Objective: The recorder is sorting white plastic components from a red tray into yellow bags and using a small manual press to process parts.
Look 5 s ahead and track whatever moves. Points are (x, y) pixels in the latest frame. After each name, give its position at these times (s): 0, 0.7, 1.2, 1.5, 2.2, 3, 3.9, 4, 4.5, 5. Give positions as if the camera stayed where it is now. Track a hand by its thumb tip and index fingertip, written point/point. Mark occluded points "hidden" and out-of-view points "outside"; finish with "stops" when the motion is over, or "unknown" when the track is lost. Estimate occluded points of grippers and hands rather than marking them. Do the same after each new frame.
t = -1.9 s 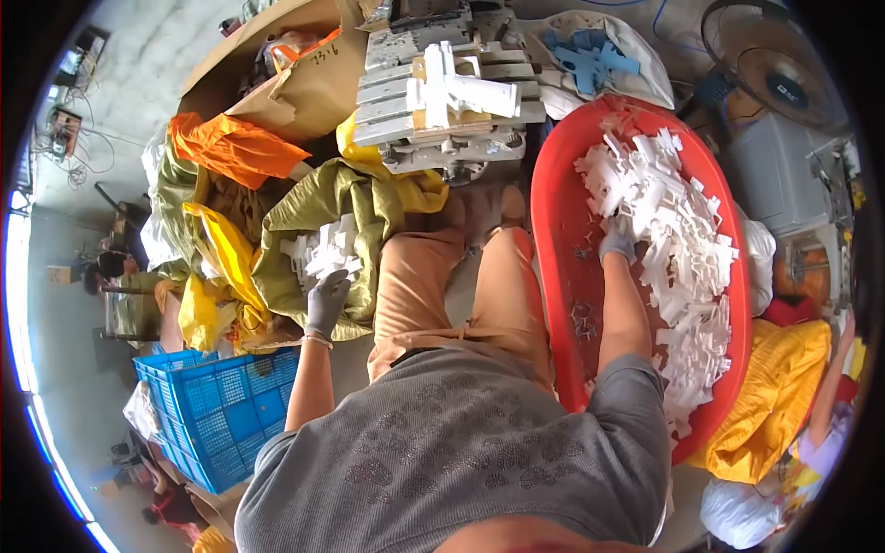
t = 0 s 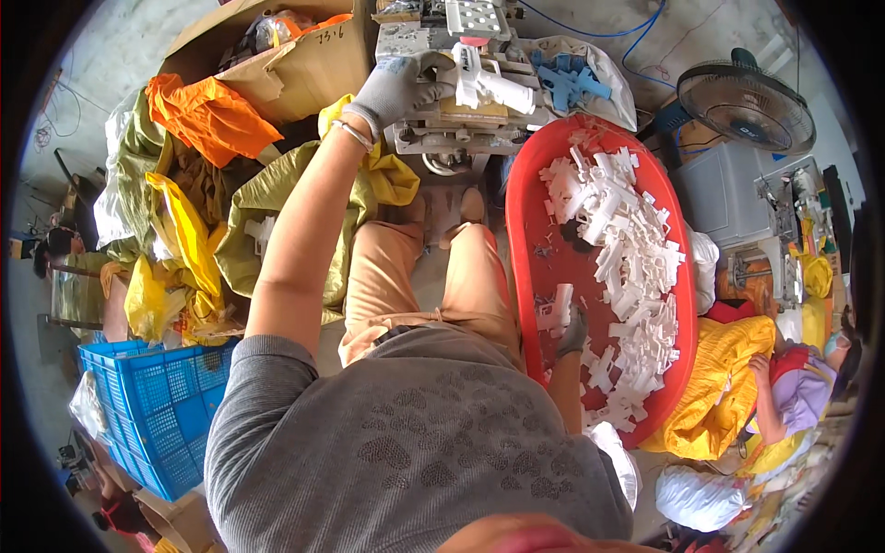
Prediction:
white plastic toy gun shell: (483, 83) (293, 161) (340, 223) (387, 203) (390, 150) hidden hidden hidden hidden hidden
left hand: (449, 87)/(448, 66) (281, 202)/(301, 191) (320, 253)/(342, 244) (352, 249)/(369, 251) (383, 271)/(382, 261) (373, 269)/(373, 260) (352, 257)/(353, 252) stops
right hand: (575, 306)/(570, 305) (522, 234)/(516, 217) (381, 228)/(374, 225) (415, 219)/(409, 211) (399, 163)/(396, 159) (392, 230)/(388, 223) (652, 372)/(662, 365) (654, 376)/(662, 370) (556, 329)/(565, 315) (614, 297)/(623, 295)

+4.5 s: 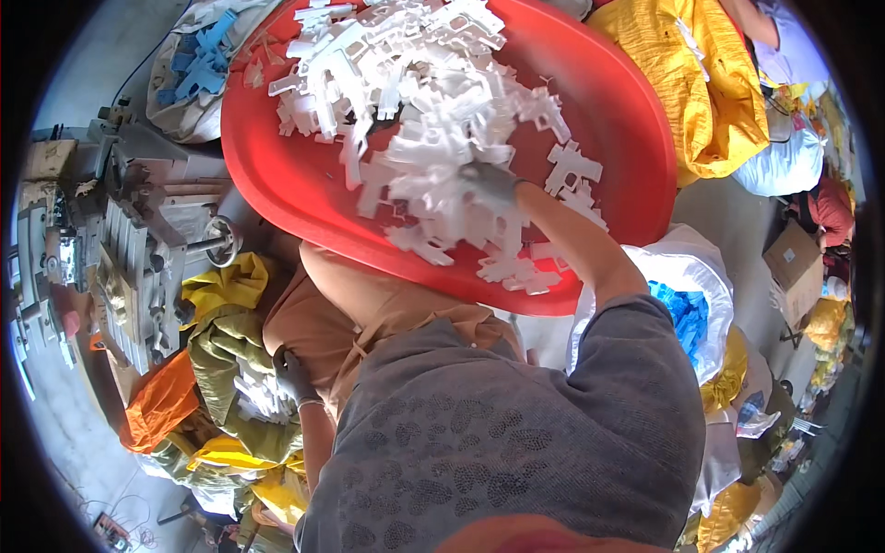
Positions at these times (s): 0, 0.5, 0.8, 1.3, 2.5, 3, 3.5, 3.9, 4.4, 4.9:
white plastic toy gun shell: hidden hidden hidden (389, 227) (587, 97) (665, 24) outside outside outside hidden
left hand: (285, 355)/(282, 349) (289, 360)/(286, 354) (286, 355)/(284, 348) (331, 291)/(312, 255) (320, 323)/(326, 316) (328, 322)/(336, 319) (336, 318)/(343, 312) (339, 316)/(343, 309) (340, 319)/(342, 312) (342, 314)/(347, 307)
right hand: (467, 197)/(460, 174) (474, 107)/(484, 90) (439, 184)/(433, 154) (383, 202)/(354, 212) (600, 118)/(606, 101) (666, 50)/(672, 44) (701, 10)/(698, 6) (704, 14)/(706, 8) (708, 6)/(703, 2) (666, 9)/(665, 6)

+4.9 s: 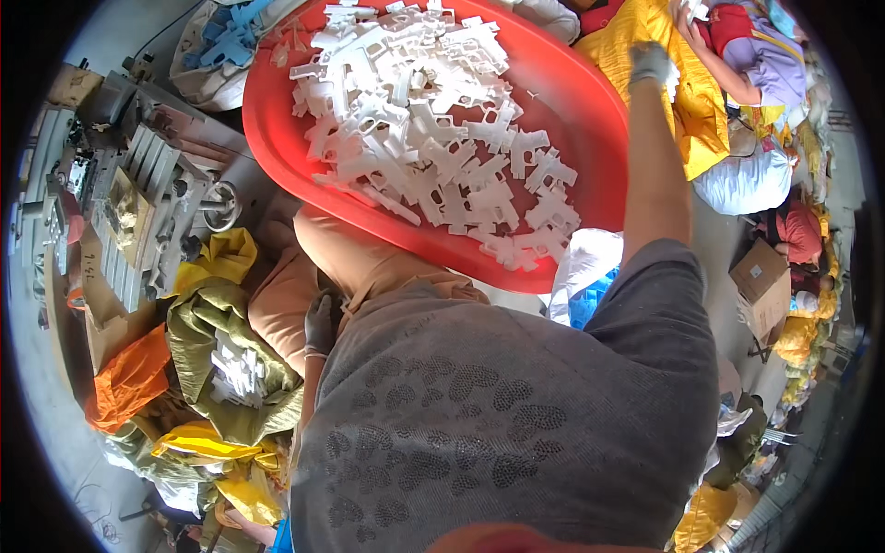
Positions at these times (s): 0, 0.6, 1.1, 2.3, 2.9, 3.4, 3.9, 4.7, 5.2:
white plastic toy gun shell: hidden hidden (457, 199) (121, 225) (121, 225) (121, 225) (121, 225) (97, 232) (189, 405)
white plastic toy gun shell: hidden hidden hidden hidden hidden (384, 159) (411, 154) (183, 138) (104, 248)
left hand: (322, 304)/(327, 299) (326, 316)/(329, 310) (318, 303)/(317, 294) (310, 326)/(317, 314) (299, 330)/(310, 319) (279, 385)/(268, 382) (269, 423)/(266, 418) (112, 261)/(96, 251) (212, 418)/(206, 417)
right hand: (620, 41)/(619, 38) (453, 161)/(448, 139) (472, 202)/(459, 191) (253, 124)/(235, 108) (345, 173)/(334, 163) (398, 133)/(378, 123) (446, 153)/(431, 157) (283, 102)/(250, 86) (154, 177)/(138, 170)

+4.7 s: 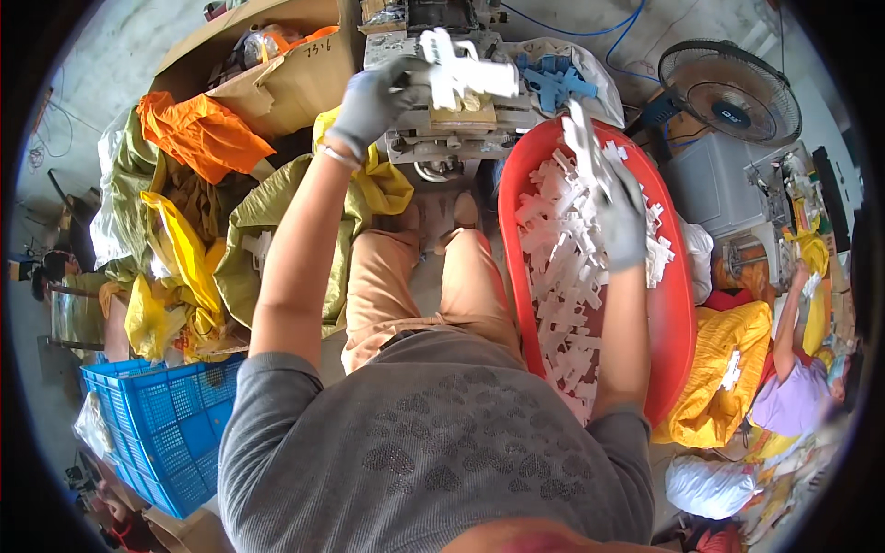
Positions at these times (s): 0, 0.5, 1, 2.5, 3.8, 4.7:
white plastic toy gun shell: (462, 73) (281, 213) (272, 259) hidden hidden hidden
white plastic toy gun shell: (586, 149) (468, 92) (469, 101) (469, 101) (279, 248) hidden
white plastic toy gun shell: hidden hidden hidden (587, 251) (468, 91) (468, 91)
left hand: (421, 90)/(419, 68) (274, 241)/(268, 233) (277, 280)/(272, 276) (419, 104)/(416, 81) (283, 267)/(282, 261) (322, 251)/(324, 246)
right hand: (599, 191)/(603, 164) (505, 110)/(498, 89) (554, 253)/(570, 230) (586, 276)/(586, 264) (573, 292)/(577, 282) (607, 301)/(616, 289)

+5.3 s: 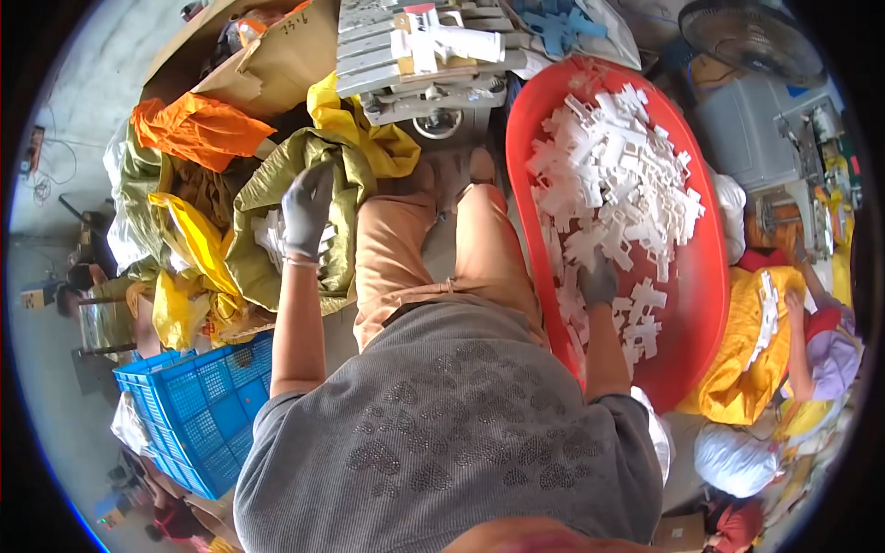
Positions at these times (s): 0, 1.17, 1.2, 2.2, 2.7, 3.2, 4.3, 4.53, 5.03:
white plastic toy gun shell: (441, 41) (269, 216) (270, 216) (300, 225) hidden hidden hidden hidden hidden
white plastic toy gun shell: (595, 245) (441, 38) (440, 39) hidden hidden (406, 40) (448, 42) (439, 24) (269, 189)
white plastic toy gun shell: hidden hidden hidden hidden (567, 243) (605, 232) (574, 134) (572, 54) (429, 39)
left hand: (326, 174)/(327, 162) (264, 238)/(261, 234) (266, 241)/(264, 236) (306, 234)/(306, 230) (316, 232)/(317, 226) (413, 216)/(415, 193) (406, 52)/(397, 26) (386, 48)/(383, 32) (259, 216)/(257, 210)
right hand: (583, 267)/(599, 246) (479, 50)/(455, 27) (476, 50)/(453, 29) (552, 256)/(567, 240) (573, 255)/(574, 243) (627, 251)/(617, 237) (586, 182)/(592, 154) (584, 107)/(585, 83) (487, 58)/(459, 35)

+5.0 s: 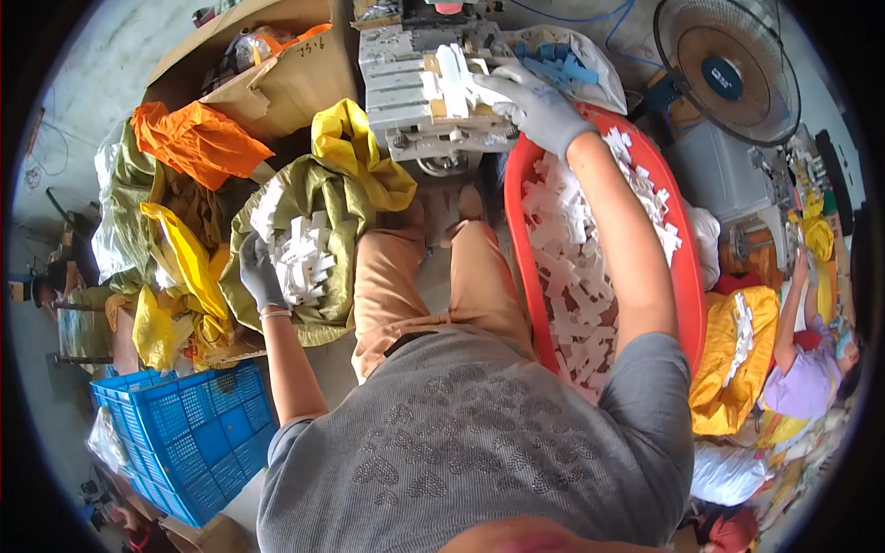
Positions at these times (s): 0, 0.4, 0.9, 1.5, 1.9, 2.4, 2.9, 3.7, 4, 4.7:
white plastic toy gun shell: (267, 212) (273, 257) hidden hidden hidden hidden hidden hidden hidden hidden
white plastic toy gun shell: (460, 82) (468, 89) (468, 89) (468, 89) (471, 74) (276, 218) (294, 237) hidden hidden hidden
white plastic toy gun shell: hidden hidden hidden (553, 264) (592, 239) (465, 75) (458, 82) stops
left hand: (259, 238)/(255, 232) (256, 258)/(252, 256) (305, 241)/(307, 234) (338, 159)/(338, 145) (424, 88)/(423, 59) (259, 239)/(248, 228) (306, 243)/(306, 235) (338, 251)/(339, 244) (345, 243)/(346, 236) (416, 97)/(413, 70)
right hand: (502, 103)/(479, 79) (579, 204)/(582, 187) (544, 282)/(550, 275) (556, 277)/(554, 269) (596, 256)/(594, 245) (510, 102)/(500, 72) (558, 156)/(558, 140) (581, 287)/(571, 282) (570, 301)/(582, 278) (598, 271)/(593, 259)

